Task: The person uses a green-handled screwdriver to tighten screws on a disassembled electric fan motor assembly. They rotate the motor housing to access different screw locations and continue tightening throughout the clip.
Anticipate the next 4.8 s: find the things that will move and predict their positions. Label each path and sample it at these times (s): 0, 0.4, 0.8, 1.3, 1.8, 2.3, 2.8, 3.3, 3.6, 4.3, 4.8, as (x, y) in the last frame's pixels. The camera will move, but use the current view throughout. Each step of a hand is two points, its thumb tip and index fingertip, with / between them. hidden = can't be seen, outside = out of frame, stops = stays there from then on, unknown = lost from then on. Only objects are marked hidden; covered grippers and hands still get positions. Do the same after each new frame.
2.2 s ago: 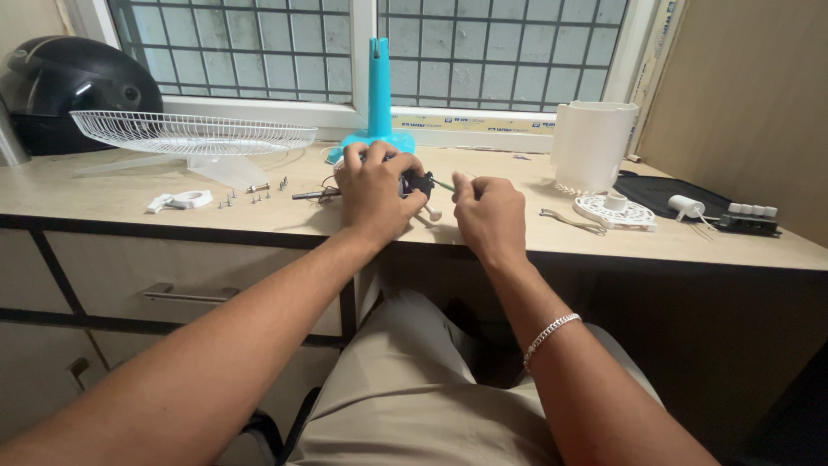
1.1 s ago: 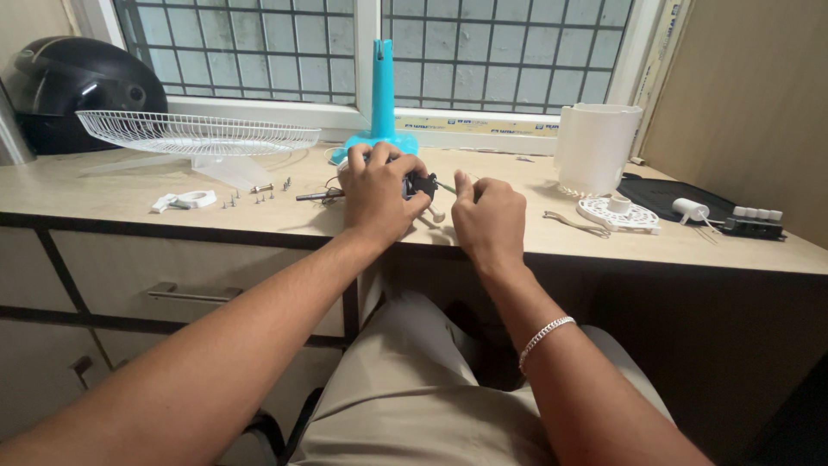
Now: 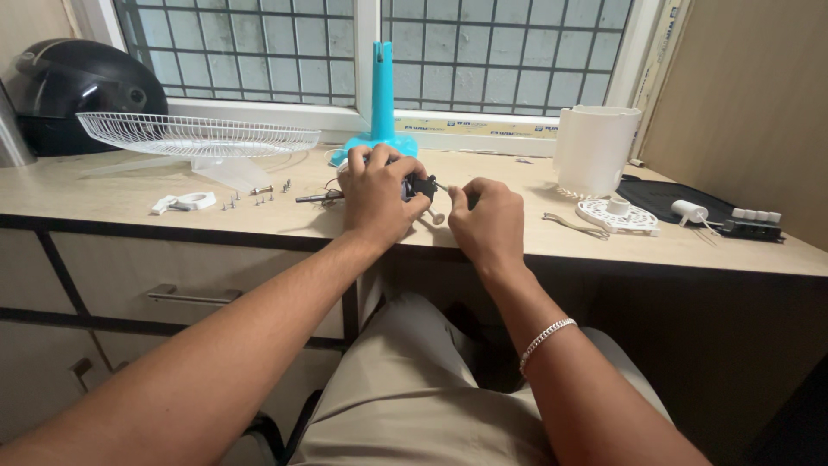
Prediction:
right hand: (452, 187)/(459, 194) (449, 191)/(453, 184) (448, 183)/(463, 196) (452, 193)/(454, 184) (454, 180)/(462, 188) (449, 204)/(447, 192) (455, 190)/(461, 187) (447, 193)/(455, 189) (446, 193)/(454, 187) (445, 189)/(455, 194) (456, 200)/(448, 187)

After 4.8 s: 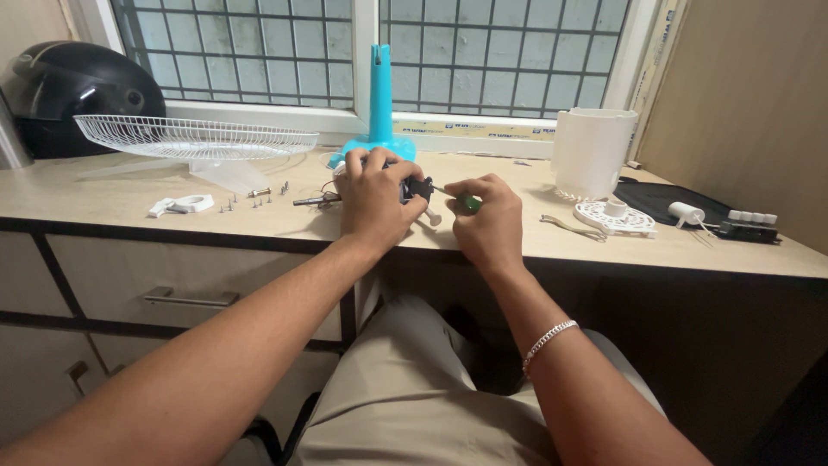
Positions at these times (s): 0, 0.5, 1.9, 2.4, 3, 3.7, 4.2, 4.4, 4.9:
left hand: (420, 202)/(420, 185) (419, 205)/(418, 186) (419, 201)/(420, 185) (418, 204)/(422, 181) (417, 203)/(425, 179) (416, 202)/(423, 180) (418, 203)/(424, 179) (418, 221)/(424, 177) (411, 216)/(423, 177)
right hand: (455, 201)/(448, 188) (453, 186)/(460, 193) (456, 202)/(454, 192) (455, 181)/(460, 191) (448, 192)/(452, 191) (454, 182)/(454, 203) (448, 197)/(451, 196) (446, 198)/(451, 188) (451, 186)/(455, 191)

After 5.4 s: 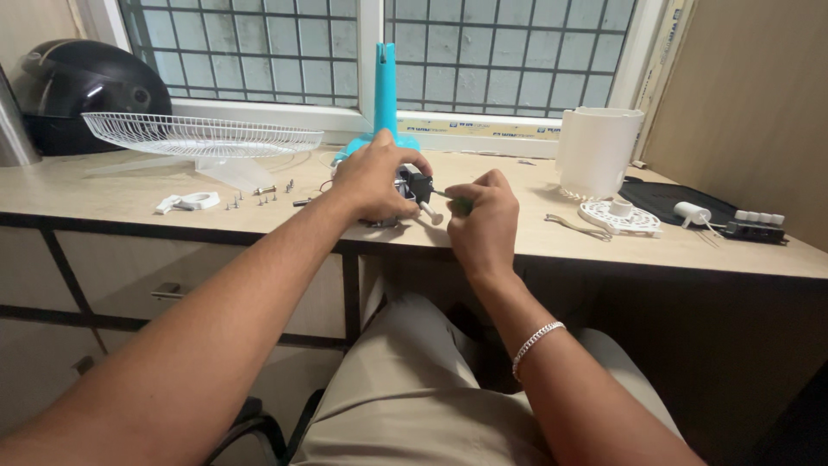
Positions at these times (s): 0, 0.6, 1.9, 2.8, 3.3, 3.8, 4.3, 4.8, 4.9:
right hand: (452, 202)/(447, 187) (455, 186)/(462, 191) (453, 180)/(451, 208) (442, 198)/(453, 193) (456, 187)/(460, 194) (450, 196)/(454, 190) (449, 201)/(454, 183) (448, 197)/(453, 190) (450, 199)/(451, 191)

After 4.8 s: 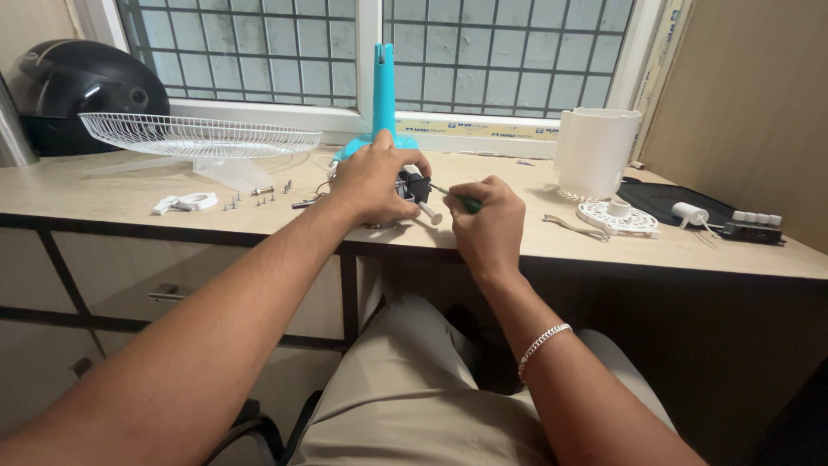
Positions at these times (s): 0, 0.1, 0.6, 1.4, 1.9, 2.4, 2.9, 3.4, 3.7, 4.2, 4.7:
right hand: (447, 197)/(451, 190) (449, 198)/(449, 190) (450, 186)/(456, 193) (448, 198)/(453, 184) (449, 190)/(455, 190) (445, 199)/(452, 188) (451, 196)/(455, 196) (446, 198)/(457, 190) (446, 198)/(464, 186) (453, 179)/(466, 184) (449, 197)/(452, 194)

